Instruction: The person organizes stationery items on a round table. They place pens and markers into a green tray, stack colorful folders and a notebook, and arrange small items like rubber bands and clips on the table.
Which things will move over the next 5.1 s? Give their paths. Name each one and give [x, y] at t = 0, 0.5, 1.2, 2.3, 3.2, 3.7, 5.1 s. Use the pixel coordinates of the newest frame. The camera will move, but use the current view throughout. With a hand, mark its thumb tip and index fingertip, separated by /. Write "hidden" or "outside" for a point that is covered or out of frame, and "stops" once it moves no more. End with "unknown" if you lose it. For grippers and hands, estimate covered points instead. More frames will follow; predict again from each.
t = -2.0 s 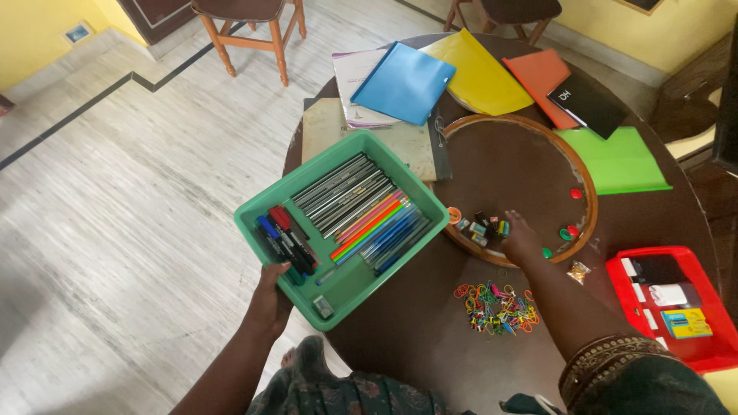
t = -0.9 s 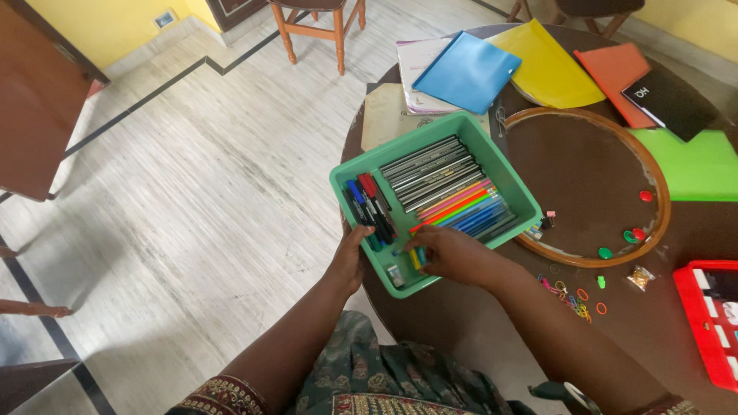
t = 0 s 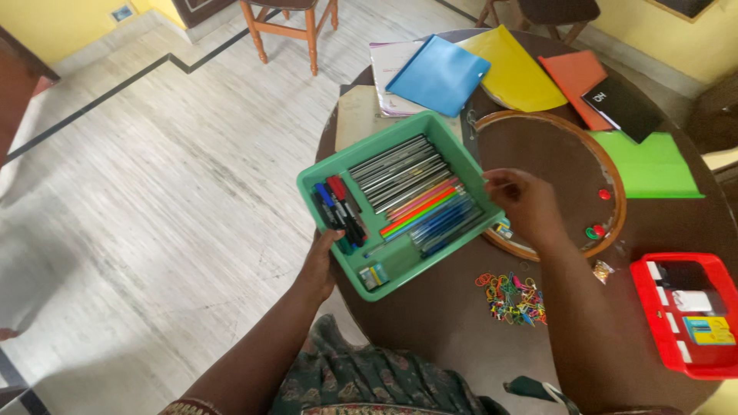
green plastic tray of pens: [401, 204] [372, 208] [397, 200] [412, 202] [365, 200] [384, 198] [385, 204]
small eraser in a sleeve: [503, 222] [506, 218] [497, 188] [396, 264] [378, 257] stops
small eraser in a sleeve: [493, 212] [493, 212] hidden hidden [492, 207] [489, 174] [386, 249]
left hand: [340, 232]/[341, 213] [317, 239]/[317, 226] [338, 232]/[336, 217] [351, 230]/[340, 202] [314, 233]/[314, 222] [328, 227]/[328, 216] [324, 235]/[328, 221]
right hand: [494, 196]/[489, 179] [501, 224]/[509, 210] [499, 194]/[500, 179] [403, 262]/[398, 252] [483, 216]/[492, 212] [490, 188]/[491, 179] [509, 193]/[504, 181]

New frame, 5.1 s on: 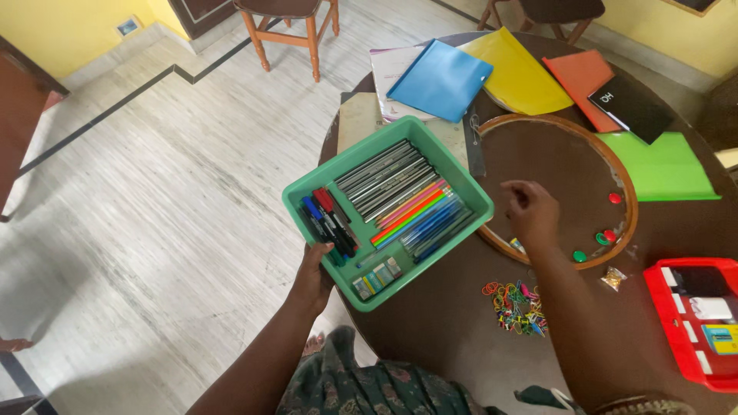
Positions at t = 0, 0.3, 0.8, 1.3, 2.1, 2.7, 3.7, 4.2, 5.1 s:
green plastic tray of pens: [387, 212] [381, 207] [385, 214] [394, 214] [394, 216] [366, 223] [396, 241] [405, 252] [391, 267]
small eraser in a sleeve: [517, 244] [517, 238] [520, 232] [415, 244] [393, 262] [372, 260] stops
round orange sharpener: [488, 207] [488, 207] [488, 207] hidden hidden [487, 218] [437, 187] [433, 192] [427, 199]
left hand: [327, 245]/[331, 229] [323, 244]/[326, 228] [327, 244]/[331, 231] [333, 246]/[334, 231] [334, 248]/[333, 232] [312, 259]/[311, 245] [335, 265]/[331, 252] [347, 268]/[347, 250] [328, 275]/[337, 264]
right hand: [512, 199]/[507, 187] [517, 239]/[515, 232] [517, 236]/[519, 228] [421, 248]/[415, 239] [407, 263]/[400, 259] [492, 216]/[492, 200] [436, 199]/[435, 172] [436, 194]/[438, 184] [481, 263]/[475, 261]

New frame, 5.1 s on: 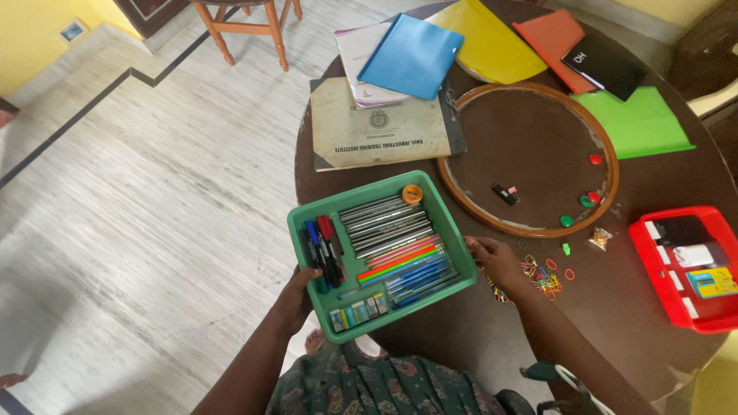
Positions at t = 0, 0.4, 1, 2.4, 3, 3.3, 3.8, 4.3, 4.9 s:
green plastic tray of pens: [382, 256] [407, 280] [376, 279] [398, 241] [388, 243] stops
black pen drive: [504, 194] [504, 194] [504, 194] [504, 194] [499, 194] [501, 194] [523, 229] [603, 280] [684, 321]
left hand: [319, 271]/[327, 258] [347, 291]/[352, 274] [313, 296]/[321, 281] [345, 260]/[336, 275] [333, 277]/[322, 269] [323, 271]/[314, 261] [333, 277]/[326, 267] [319, 263]/[316, 260] [288, 276]/[288, 274]
right hand: [470, 241]/[464, 240] [477, 271]/[476, 266] [475, 267]/[468, 263] [483, 260]/[479, 252] [497, 204]/[507, 186] [502, 203]/[510, 195] [518, 237]/[525, 233] [588, 286]/[603, 270] [669, 330]/[695, 309]

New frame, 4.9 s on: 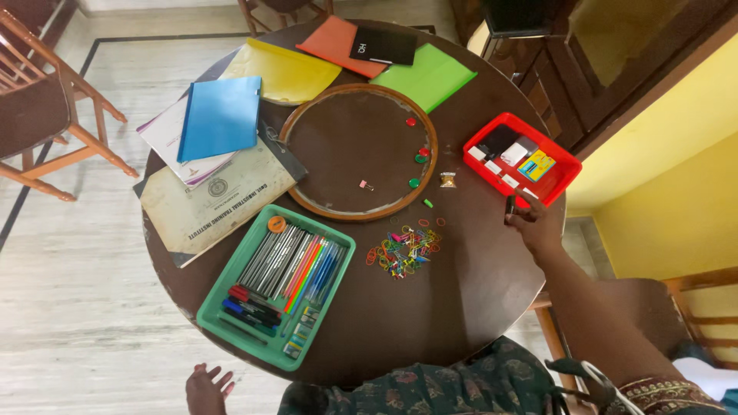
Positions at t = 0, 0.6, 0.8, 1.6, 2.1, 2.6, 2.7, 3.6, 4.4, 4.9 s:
black pen drive: [510, 207] [544, 165] [525, 163] [515, 156] stops
pink binder clip: [363, 184] [363, 184] [363, 184] [363, 184] [363, 184] [363, 184] [363, 184] [393, 189] [329, 268] [334, 268]
left hand: [199, 361]/[204, 358] [280, 411]/outside outside outside [372, 317]/[361, 317] [384, 298]/[364, 271] [383, 294]/[365, 268] [389, 283]/[375, 273] [331, 272]/[326, 271] [330, 271]/[333, 268]
right hand: [510, 219]/[518, 193] [547, 169]/[546, 160] [534, 166]/[533, 158] [529, 152]/[527, 152] [525, 182]/[516, 180] [440, 200]/[430, 197] [424, 191]/[413, 189] [392, 188]/[387, 183] [463, 222]/[455, 222] [469, 217]/[461, 218]

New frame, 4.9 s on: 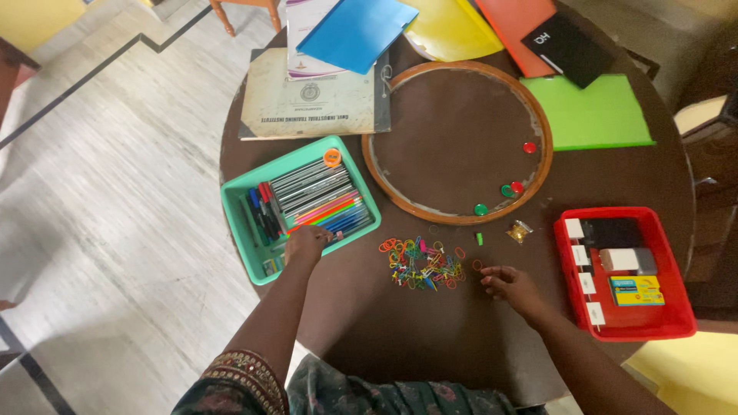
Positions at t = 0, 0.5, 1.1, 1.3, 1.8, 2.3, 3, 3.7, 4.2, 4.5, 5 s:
round red magnet: [529, 148] [529, 148] hidden hidden hidden hidden hidden hidden [491, 282] [479, 301] hidden
round red magnet: [517, 187] [517, 187] hidden hidden hidden hidden hidden hidden hidden hidden [476, 264]
round green magnet: [507, 190] [507, 190] hidden hidden hidden hidden hidden hidden [496, 279] [485, 299] [405, 286]
round green magnet: [480, 210] [480, 210] hidden hidden hidden hidden [488, 245] [502, 252] hidden hidden hidden
small packet of gold pins: [519, 232] [519, 232] [519, 232] [519, 232] [519, 232] [519, 232] [519, 232] [509, 244] stops
left hand: [326, 236]/[331, 236] [330, 219]/[326, 220] [374, 246]/[376, 246] [373, 252]/[375, 253] [373, 267]/[373, 266] [384, 270]/[385, 272] [386, 275]/[387, 274] [366, 280]/[364, 279] [434, 285]/[434, 276] [483, 301]/[485, 295] [428, 288]/[420, 286]
right hand: [491, 278]/[484, 273] [521, 157]/[524, 143] [475, 191]/[485, 185] [462, 199]/[469, 194] [466, 192]/[474, 194] [491, 173]/[498, 191] [498, 232]/[485, 236] [509, 247]/[511, 232] [501, 291]/[496, 279] [493, 309]/[486, 299] [487, 266]/[482, 259]

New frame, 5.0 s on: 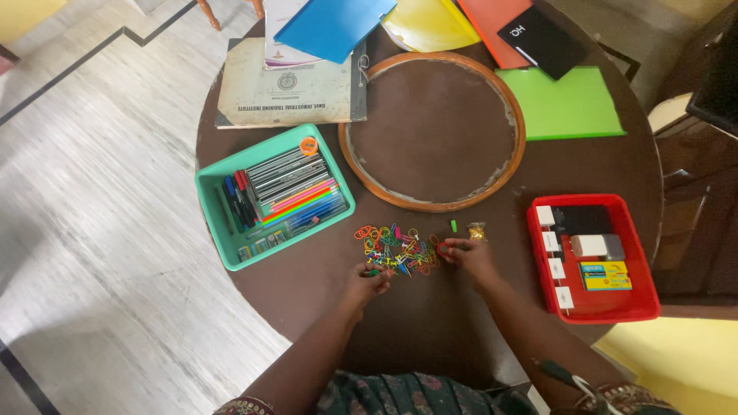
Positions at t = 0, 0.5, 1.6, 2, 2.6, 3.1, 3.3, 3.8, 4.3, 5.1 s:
round red magnet: [443, 249] [442, 228] [442, 228] [442, 228] [442, 228] [442, 228] [442, 228] [442, 228] [442, 228] hidden
round green magnet: [372, 272] [340, 259] [365, 232] [371, 226] [380, 218] stops
round green magnet: hidden hidden [447, 253] [445, 269] [438, 277] [438, 277] [438, 277] [438, 277] [438, 277] hidden
left hand: [389, 272]/[382, 270] [352, 253]/[350, 253] [364, 230]/[361, 213] [384, 204]/[387, 201] [377, 217]/[376, 207] [275, 279]/[259, 253] [260, 283]/[239, 258] [210, 267]/[195, 257] [133, 226]/[125, 216] outside
right hand: [450, 249]/[445, 242] [448, 224]/[448, 223] [449, 255]/[451, 243] [445, 270]/[447, 261] [493, 265]/[494, 257] [575, 312]/[579, 300] [586, 317]/[590, 306] [524, 366]/[527, 356] [450, 335]/[455, 318] [287, 152]/[294, 127]

